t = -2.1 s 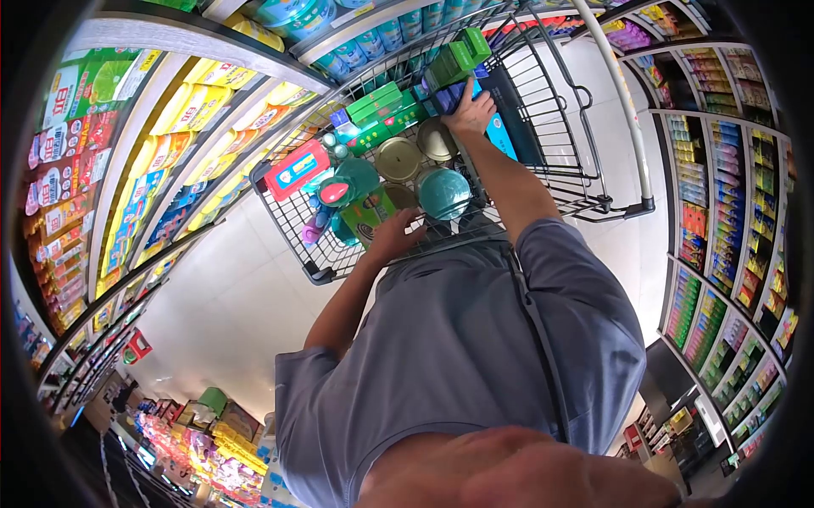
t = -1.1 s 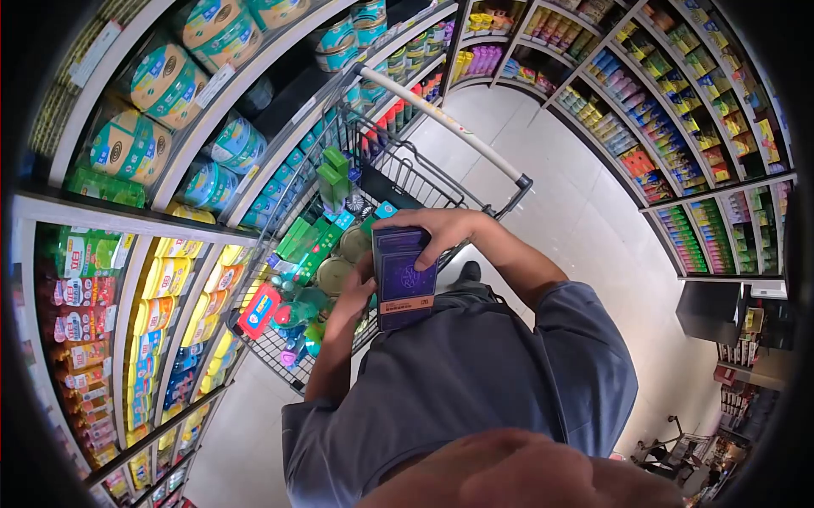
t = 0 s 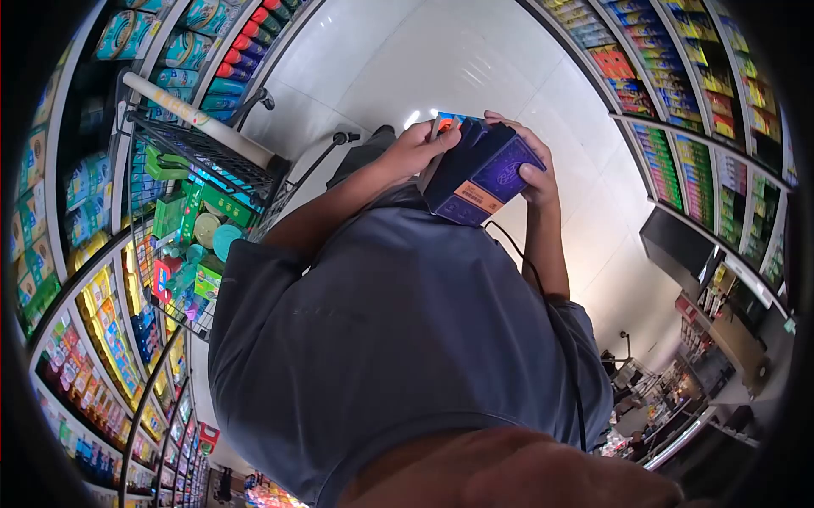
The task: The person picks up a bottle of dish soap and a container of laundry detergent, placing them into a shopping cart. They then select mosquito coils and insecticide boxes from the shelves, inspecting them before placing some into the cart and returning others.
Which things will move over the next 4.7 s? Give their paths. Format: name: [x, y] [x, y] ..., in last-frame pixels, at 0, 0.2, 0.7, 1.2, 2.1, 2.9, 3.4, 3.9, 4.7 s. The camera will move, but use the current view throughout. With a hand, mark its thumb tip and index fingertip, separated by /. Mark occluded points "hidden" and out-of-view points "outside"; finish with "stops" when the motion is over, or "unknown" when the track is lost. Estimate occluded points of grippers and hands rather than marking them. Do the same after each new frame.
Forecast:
purple box with orange band: [490, 178] [498, 102] outside outside hidden hidden hidden hidden hidden
purple box with orange band: [458, 142] [464, 77] outside outside hidden hidden hidden hidden hidden
blue and yellow cartoon box: [445, 127] [448, 70] outside hidden hidden hidden hidden hidden hidden
left hand: [456, 128]/[461, 131] [462, 60]/[466, 58] outside outside unknown
right hand: [524, 167]/[494, 123] [527, 85]/[498, 61] outside outside unknown

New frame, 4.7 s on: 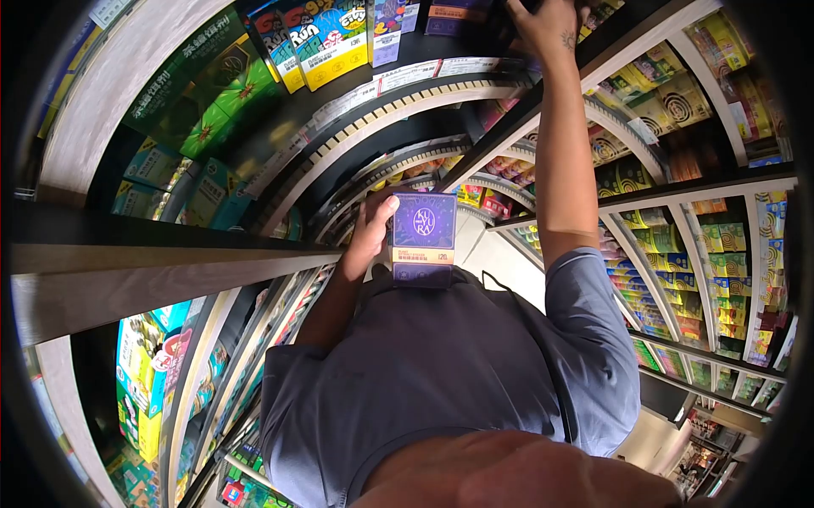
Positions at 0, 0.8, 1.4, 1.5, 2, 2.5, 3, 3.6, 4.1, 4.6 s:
purple box with orange band: [424, 235] [429, 245] [430, 249] [432, 248] [493, 191] [489, 28] [477, 25] [471, 23] stops
left hand: [393, 197]/[410, 197] [411, 199]/[416, 195] [411, 206]/[416, 203] [412, 206]/[417, 203] [415, 203]/[417, 200] [407, 208]/[411, 205] unknown
right hand: [512, 1]/outside [424, 233]/[440, 195] [432, 248]/[426, 203] [438, 246]/[430, 203] [521, 194]/[526, 140] [515, 19]/outside [495, 19]/outside [464, 3]/outside [532, 12]/outside [626, 81]/[594, 69]

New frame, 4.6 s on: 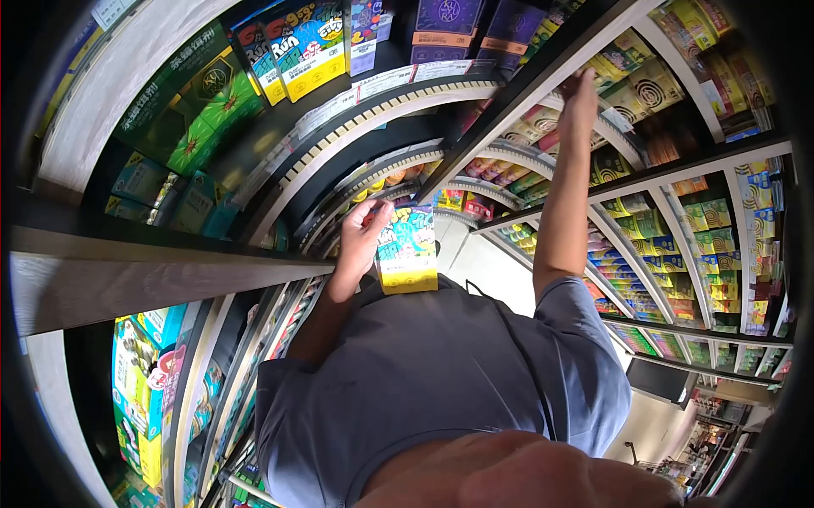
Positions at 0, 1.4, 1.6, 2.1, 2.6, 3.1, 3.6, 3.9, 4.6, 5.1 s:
blue and yellow cartoon box: [407, 248] [411, 215] [412, 215] [425, 184] [382, 51] [306, 56] [318, 67] [315, 60] [327, 57] [310, 58]
left hand: [388, 208]/[391, 206] [383, 181]/[385, 178] [393, 179]/[395, 173] [431, 212]/[414, 176] [372, 205]/[339, 173] [326, 175]/[290, 148] [325, 90]/[261, 69] [326, 68]/[259, 56] [329, 66]/[272, 51] [316, 65]/[269, 62]
right hand: [596, 71]/[565, 62] [416, 213]/[439, 167] [397, 242]/[433, 168] [405, 222]/[427, 158] [326, 59]/outside [276, 85]/[330, 8] [354, 3]/outside outside/[365, 1] [368, 5]/outside [342, 17]/[313, 5]

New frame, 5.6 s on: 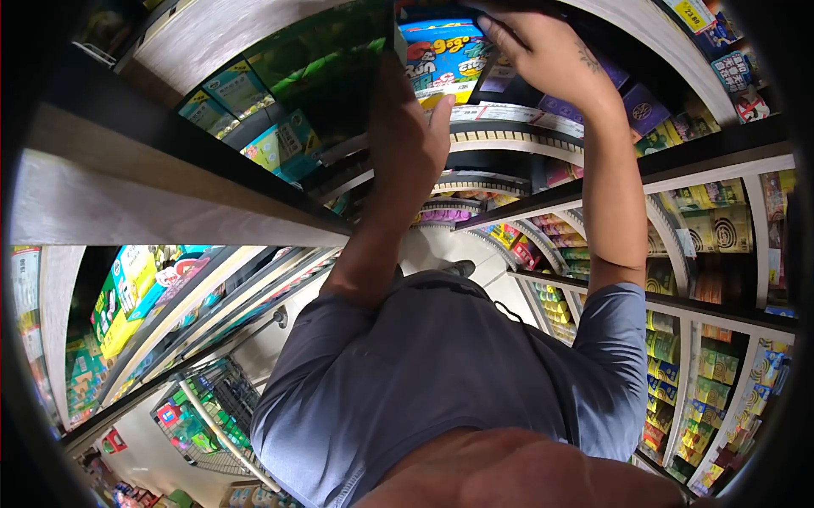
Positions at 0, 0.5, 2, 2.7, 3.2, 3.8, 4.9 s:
wire shopping cart: [207, 419] [207, 419] [207, 419] [207, 419] [223, 475] [208, 457] outside
left hand: [451, 102]/[397, 57] [452, 94]/[396, 51] [450, 288]/[446, 259] [395, 352]/[381, 338] [224, 412]/[210, 412] [215, 411]/[211, 408] [334, 490]/[318, 483]
right hand: [490, 30]/[479, 9] [472, 41]/[476, 20] [467, 282]/[464, 268] [466, 331]/[462, 320] [422, 329]/[420, 316] [378, 401]/[376, 390] [355, 484]/[349, 478]

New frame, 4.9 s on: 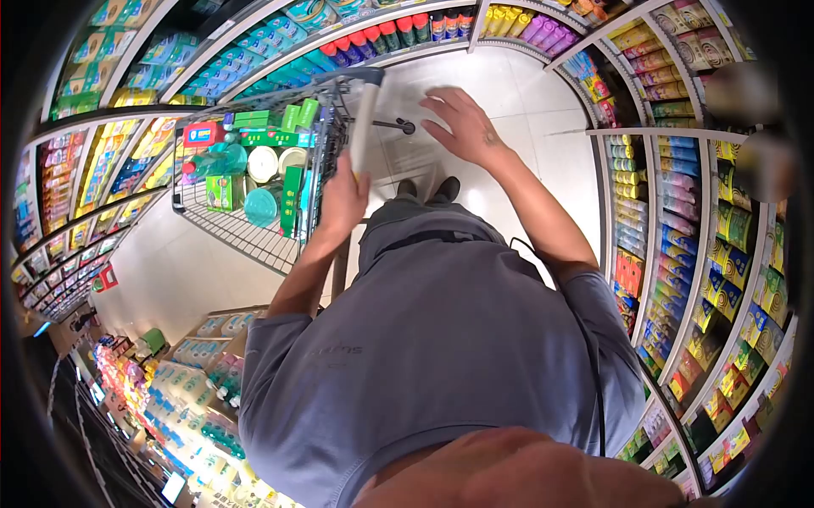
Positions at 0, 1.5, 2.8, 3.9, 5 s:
wire shopping cart: [267, 171] [460, 200] [581, 194] [597, 173] [599, 175]
green mosquito coil box: [224, 192] [224, 192] [224, 192] [224, 192] [564, 12]
left hand: [369, 174]/[349, 150] [407, 265]/[398, 258] [467, 135]/[465, 119] [504, 91]/[504, 76] outside
right hand: [429, 126]/[427, 104] [587, 278]/[591, 280] [576, 228]/[586, 221] [620, 150]/[625, 144] [599, 41]/[614, 44]

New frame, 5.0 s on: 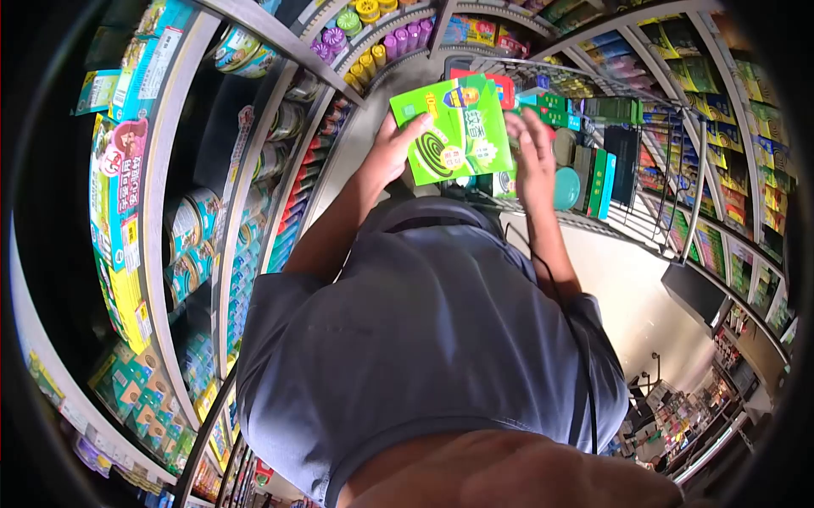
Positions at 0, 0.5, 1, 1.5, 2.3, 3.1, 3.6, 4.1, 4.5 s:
green mosquito coil box: [452, 130] [463, 127] [428, 162] [412, 166] [444, 143] [456, 137] [442, 151] [428, 164] [442, 185]
slim lavender patterned box: [516, 299] [516, 299] [516, 299] [528, 76] [584, 53] hidden hidden hidden hidden
left hand: [429, 120]/[428, 103] [453, 119]/[450, 100] [495, 150]/[486, 131] [486, 158]/[482, 141] [487, 158]/[472, 132] [396, 130]/[399, 105] unknown
right hand: [509, 140]/[519, 111] [534, 140]/[529, 99] [570, 132]/[550, 104] [530, 77]/[549, 77] [634, 68]/[636, 48] unknown

